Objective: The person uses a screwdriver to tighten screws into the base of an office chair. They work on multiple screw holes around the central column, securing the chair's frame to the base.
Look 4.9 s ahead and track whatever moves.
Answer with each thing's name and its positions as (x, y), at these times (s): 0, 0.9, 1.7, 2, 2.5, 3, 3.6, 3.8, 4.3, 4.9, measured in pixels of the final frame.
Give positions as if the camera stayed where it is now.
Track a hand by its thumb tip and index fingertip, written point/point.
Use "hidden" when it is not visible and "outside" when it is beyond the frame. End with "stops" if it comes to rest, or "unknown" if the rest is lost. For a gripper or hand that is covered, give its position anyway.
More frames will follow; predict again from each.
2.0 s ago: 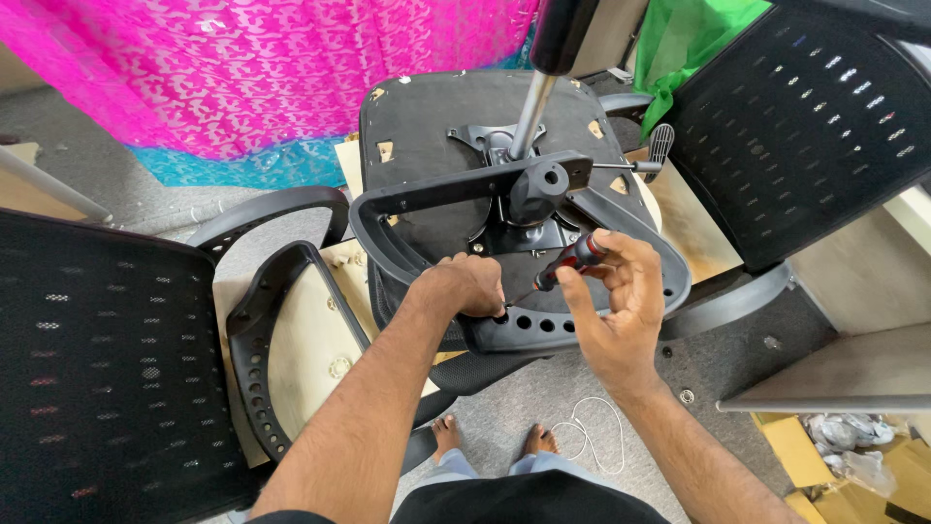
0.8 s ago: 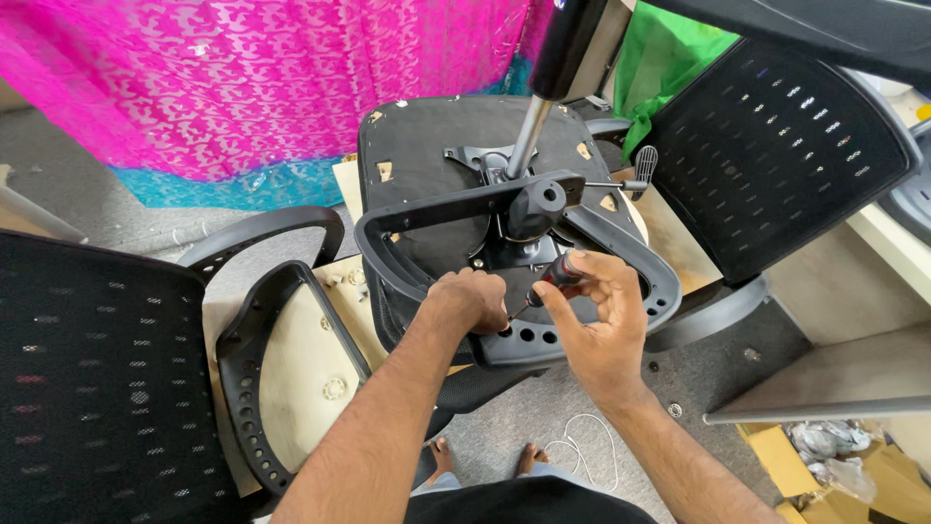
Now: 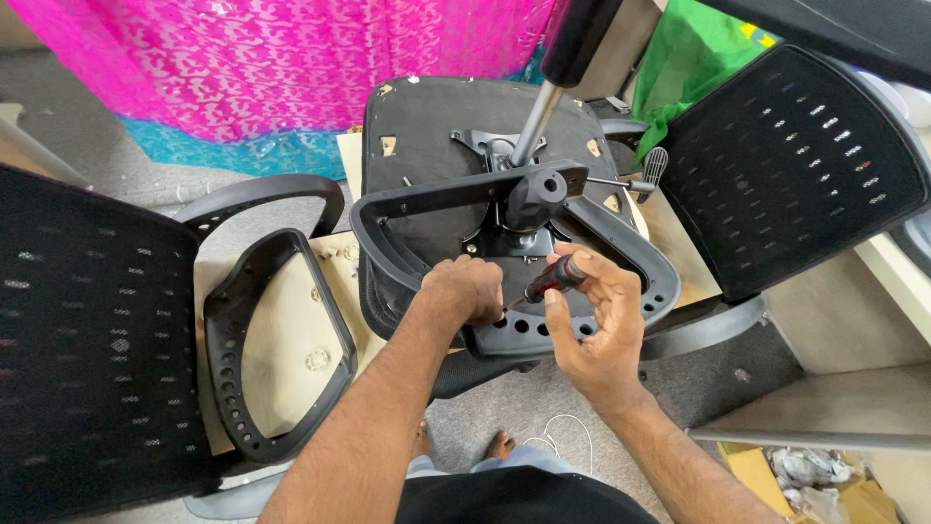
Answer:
red and black screwdriver: (551, 277) (556, 274) (559, 278) (550, 287) (543, 285) (536, 277) (525, 285) (539, 281) (545, 278) (552, 279)
left hand: (485, 301)/(484, 301) (501, 323)/(498, 313) (504, 325)/(503, 312) (508, 325)/(506, 313) (513, 326)/(505, 311) (511, 311)/(507, 312) (508, 308)/(509, 312) (506, 311)/(508, 314) (514, 312)/(512, 308) (519, 316)/(510, 312)
right hand: (549, 296)/(579, 262) (568, 285)/(588, 255) (552, 287)/(588, 254) (555, 301)/(576, 268) (530, 303)/(555, 269) (517, 296)/(540, 268) (515, 298)/(536, 275) (524, 293)/(554, 270) (527, 292)/(554, 264) (541, 301)/(561, 270)

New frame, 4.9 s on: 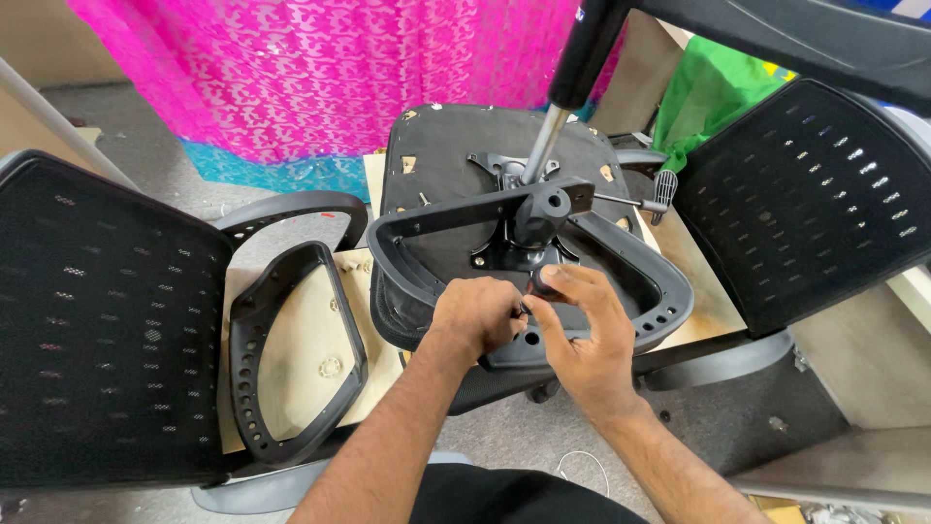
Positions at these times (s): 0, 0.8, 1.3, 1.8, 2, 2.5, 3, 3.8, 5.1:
right hand: (531, 303)/(549, 271) (526, 303)/(551, 273) (528, 298)/(560, 271) (525, 301)/(547, 272) (521, 296)/(548, 266) (515, 292)/(538, 265) (514, 295)/(528, 265) (538, 279)/(559, 253) (515, 289)/(535, 260)

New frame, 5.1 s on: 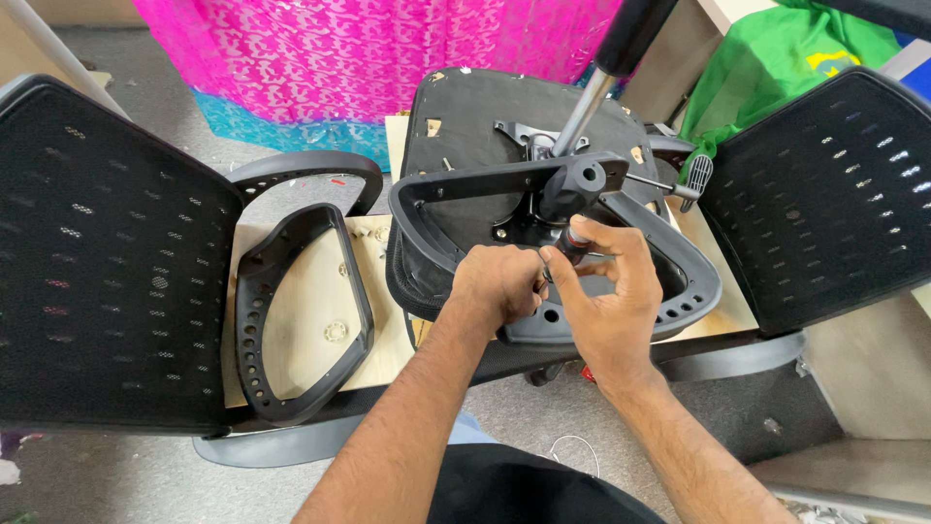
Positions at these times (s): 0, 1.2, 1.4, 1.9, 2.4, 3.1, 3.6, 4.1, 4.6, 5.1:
left hand: (529, 297)/(528, 299) (519, 302)/(542, 298) (522, 299)/(542, 296) (522, 305)/(543, 296) (569, 292)/(552, 269) (583, 277)/(584, 242) (570, 279)/(565, 241) (568, 290)/(552, 249) (562, 286)/(550, 226) (570, 281)/(567, 235)
right hand: (551, 256)/(576, 226) (587, 255)/(607, 215) (593, 256)/(608, 221) (589, 254)/(606, 218) (593, 250)/(611, 222) (592, 263)/(608, 231) (562, 268)/(589, 237) (557, 272)/(578, 246) (567, 267)/(586, 237) (565, 256)/(597, 228)

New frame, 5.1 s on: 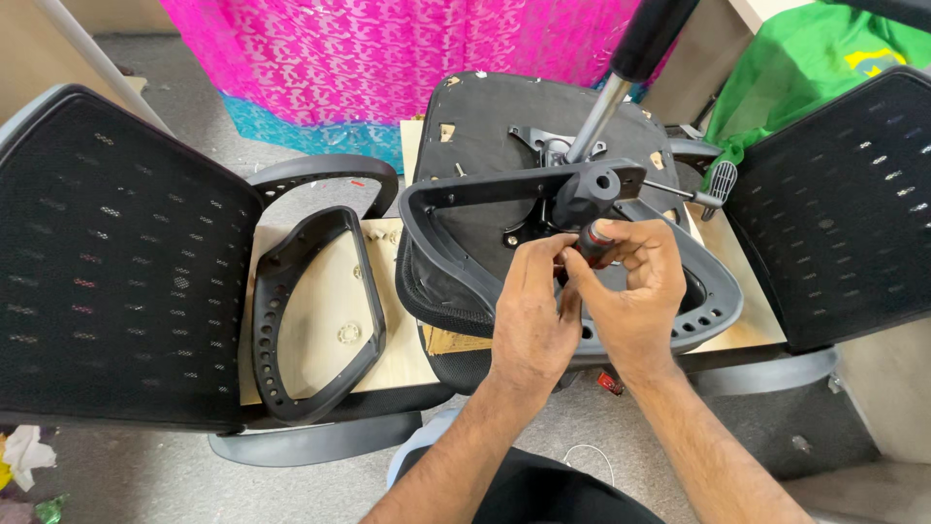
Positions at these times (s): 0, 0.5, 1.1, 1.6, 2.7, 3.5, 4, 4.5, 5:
red and black screwdriver: (586, 247) (588, 255) (583, 265) (582, 263) (608, 250) (593, 249) (591, 248) (592, 250) (610, 250)
left hand: (574, 284)/(571, 238) (590, 293)/(576, 246) (585, 288)/(566, 239) (585, 287)/(574, 243) (578, 267)/(595, 236) (592, 271)/(581, 236) (584, 271)/(573, 234) (580, 275)/(581, 241) (573, 273)/(594, 238)
right hand: (569, 259)/(603, 231) (585, 269)/(611, 240) (595, 282)/(606, 251) (590, 283)/(608, 248) (601, 263)/(635, 230) (588, 266)/(618, 234) (586, 265)/(613, 235) (595, 270)/(615, 237) (596, 272)/(638, 225)

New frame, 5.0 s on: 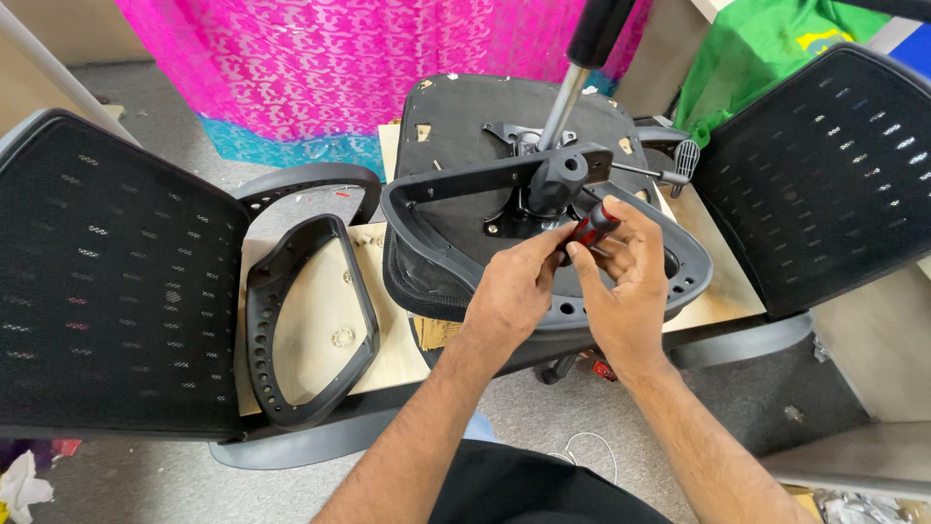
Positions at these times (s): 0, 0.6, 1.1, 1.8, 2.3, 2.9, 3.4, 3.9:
red and black screwdriver: (585, 234) (676, 246) (684, 315) (685, 329) (671, 313) (655, 281) (656, 279) (623, 280)
small metal screw: hidden (549, 243) (549, 243) (549, 243) (549, 243) hidden hidden (491, 224)
left hand: (553, 259)/(569, 224) (494, 261)/(472, 268) (422, 235)/(366, 200) (425, 243)/(378, 216) (536, 247)/(537, 240) (538, 250)/(544, 244) (547, 233)/(544, 232) (481, 224)/(481, 217)
right hand: (574, 255)/(608, 208) (672, 251)/(722, 207) (648, 298)/(708, 297) (668, 293)/(679, 312) (715, 276)/(721, 276) (710, 266)/(710, 273) (706, 254)/(698, 253) (667, 261)/(653, 264)

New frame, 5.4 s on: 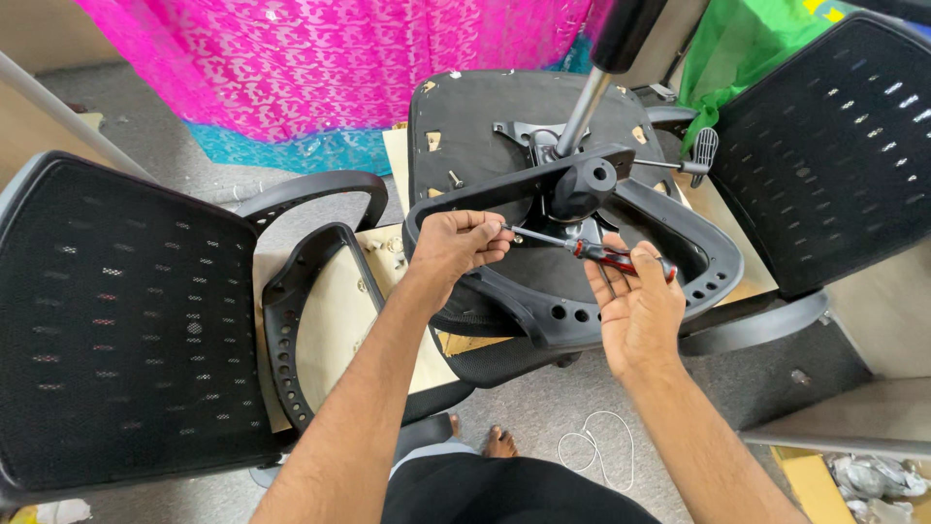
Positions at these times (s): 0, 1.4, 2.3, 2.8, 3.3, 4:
red and black screwdriver: (599, 253) (614, 251) (623, 217) (552, 216) (535, 223) (525, 228)
small metal screw: (506, 227) (543, 209) (518, 235) (485, 254) (473, 259) (472, 260)
left hand: (494, 222)/(502, 225) (541, 207)/(545, 208) (459, 225)/(461, 217) (468, 256)/(467, 223) (472, 264)/(460, 247) (465, 251)/(462, 243)
right hand: (641, 251)/(640, 246) (655, 249)/(641, 257) (645, 220)/(704, 187) (553, 230)/(597, 176) (529, 241)/(566, 185) (521, 244)/(555, 190)

